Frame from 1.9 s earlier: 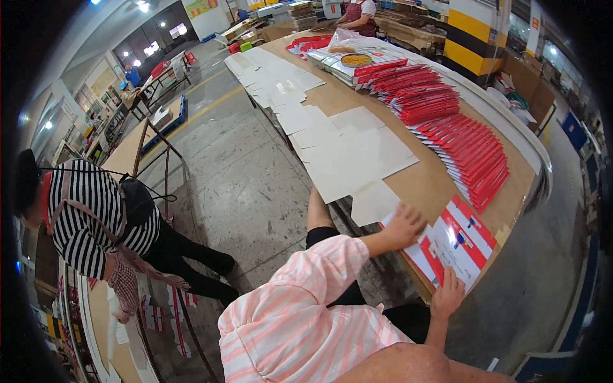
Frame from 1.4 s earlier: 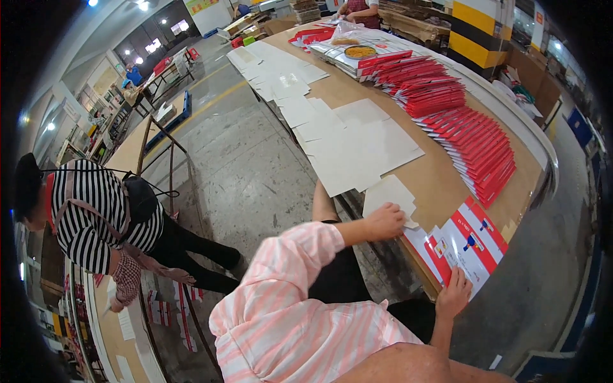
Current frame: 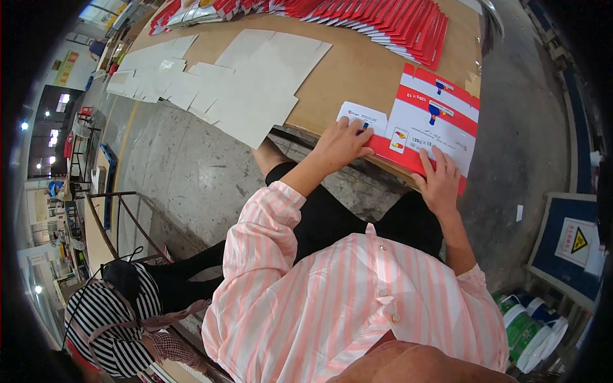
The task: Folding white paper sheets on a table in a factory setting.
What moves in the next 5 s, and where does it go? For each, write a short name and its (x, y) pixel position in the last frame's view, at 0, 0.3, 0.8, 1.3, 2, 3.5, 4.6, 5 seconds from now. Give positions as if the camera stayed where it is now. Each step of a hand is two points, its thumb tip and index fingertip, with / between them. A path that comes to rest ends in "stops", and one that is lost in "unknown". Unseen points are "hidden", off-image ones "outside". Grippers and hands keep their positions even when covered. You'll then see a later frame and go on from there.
red and white carton blank: (426, 124) (428, 122) (466, 130) (467, 59) hidden hidden hidden hidden
red and white carton blank: (263, 86) (263, 86) (263, 86) (263, 86) (294, 50) (410, 120) (404, 114) (419, 122)
left hand: (370, 150)/(371, 132) (377, 133)/(384, 117) (342, 133)/(342, 113) (267, 137)/(266, 111) (302, 130)/(302, 122) (383, 133)/(382, 127) (342, 126)/(327, 113) (346, 143)/(345, 126)
right hand: (415, 175)/(424, 153) (419, 167)/(425, 151) (458, 197)/(458, 178) (480, 72)/(486, 66) (422, 142)/(420, 122) (464, 170)/(477, 153) (429, 156)/(428, 138) (437, 165)/(436, 144)

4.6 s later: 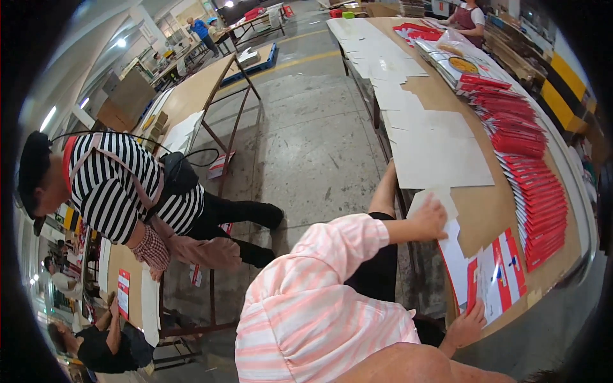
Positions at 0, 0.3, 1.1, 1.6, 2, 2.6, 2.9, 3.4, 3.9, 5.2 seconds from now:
red and white carton blank: (482, 273) (485, 286) (483, 284) (487, 291) (485, 291) (484, 314) (540, 280) hidden hidden hidden
row of folded red cartons: (522, 165) (522, 165) (522, 165) (522, 165) (522, 165) (522, 165) (522, 165) (532, 152) (514, 123) (506, 119)
left hand: (448, 240)/(450, 222) (440, 251)/(451, 241) (438, 202)/(439, 209) (443, 272)/(454, 262) (459, 264)/(471, 261) (455, 213)/(460, 210) (449, 216)/(455, 213) (444, 226)/(452, 219) (447, 236)/(456, 229) (409, 183)/(400, 165)
right hand: (469, 312)/(481, 300) (467, 321)/(481, 309) (464, 323)/(480, 312) (452, 314)/(470, 308) (444, 313)/(453, 309) (494, 361)/(504, 352) (541, 307)/(548, 303) (563, 208)/(555, 210) (548, 158)/(543, 168) (527, 184)/(525, 188)

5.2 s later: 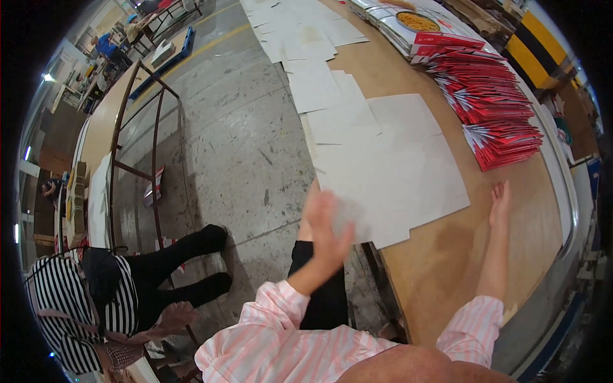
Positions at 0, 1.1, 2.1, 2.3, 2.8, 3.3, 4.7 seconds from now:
red and white carton blank: (393, 172) (411, 240) (454, 309) (459, 310) (465, 319) (476, 302) (449, 329)
pile of white carton blanks: (369, 153) (392, 207) (399, 210) stops
left hand: (349, 227)/(335, 205) (366, 259)/(361, 241) (427, 311)/(433, 303) (440, 317)/(442, 310) (441, 306)/(444, 302) (420, 332)/(426, 321) (384, 255)/(386, 243)
right hand: (506, 182)/(502, 180) (426, 304)/(432, 290) (446, 363)/(456, 354) (458, 348)/(473, 345) (450, 344)/(470, 342) (441, 318)/(458, 310) (432, 352)/(447, 340)

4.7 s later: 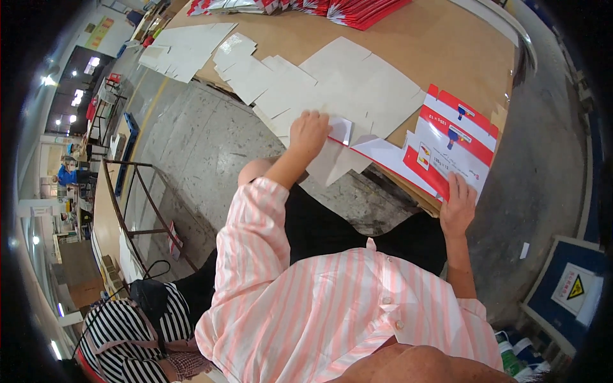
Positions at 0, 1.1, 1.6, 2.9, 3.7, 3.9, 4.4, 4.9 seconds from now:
red and white carton blank: (436, 153) (448, 147) (476, 155) (400, 21) stops
red and white carton blank: (350, 91) (350, 91) (350, 91) (359, 112) (326, 112) (368, 122) (447, 160) (451, 158)
pile of white carton blanks: (316, 94) (316, 94) (316, 94) (334, 110) (318, 90) stops
left hand: (330, 133)/(325, 124) (395, 158)/(404, 143) (414, 149)/(420, 133) (369, 68)/(376, 53) (311, 176)/(309, 164) (315, 161)/(300, 138) (395, 149)/(389, 144) (432, 181)/(435, 173)
right hand: (452, 198)/(454, 174) (429, 196)/(443, 176) (449, 199)/(454, 187) (419, 35)/(420, 39) (377, 130)/(378, 129) (430, 166)/(425, 151) (477, 225)/(479, 214) (470, 202)/(486, 182)

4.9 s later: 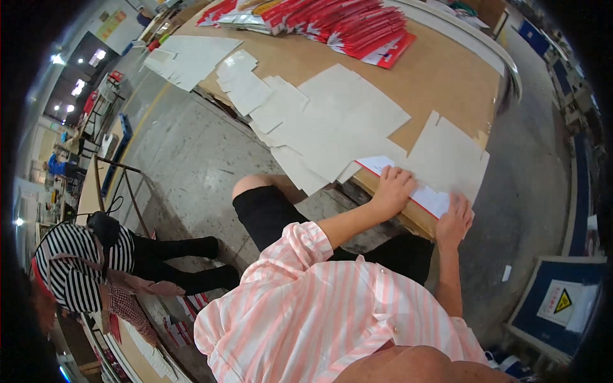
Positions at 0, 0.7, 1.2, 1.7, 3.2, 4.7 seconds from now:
red and white carton blank: (426, 172) (411, 158) (406, 155) (409, 159) (414, 154) (394, 57)
left hand: (408, 193)/(411, 185) (387, 219)/(405, 203) (347, 152)/(343, 136) (315, 159)/(322, 144) (368, 160)/(377, 150) (325, 186)/(337, 159)
right hand: (446, 215)/(459, 194) (420, 199)/(422, 179) (421, 198)/(421, 175) (422, 202)/(423, 179) (400, 200)/(409, 184) (417, 90)/(417, 91)

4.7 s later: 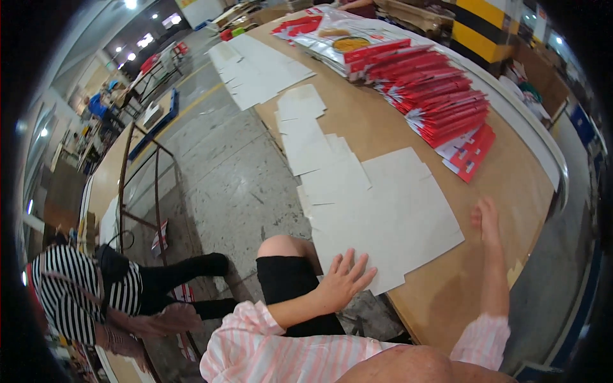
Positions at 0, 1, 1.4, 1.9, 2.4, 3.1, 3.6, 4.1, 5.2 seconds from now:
red and white carton blank: (383, 215) (446, 312) (453, 305) (480, 342) (464, 316) (453, 310) (451, 305) (458, 310) (475, 334)
left hand: (351, 290)/(374, 270) (406, 276)/(403, 268) (434, 310)/(438, 302) (430, 322)/(445, 318) (411, 313)/(425, 297) (371, 276)/(385, 258) (359, 234)/(357, 226) (392, 291)/(399, 279) (414, 327)/(429, 313)
right hand: (481, 200)/(479, 198) (451, 359)/(456, 351) (461, 334)/(478, 324) (476, 342)/(492, 339) (445, 328)/(459, 316) (434, 332)/(445, 313) (433, 330)/(446, 312) (424, 329)/(442, 313) (425, 347)/(431, 337)

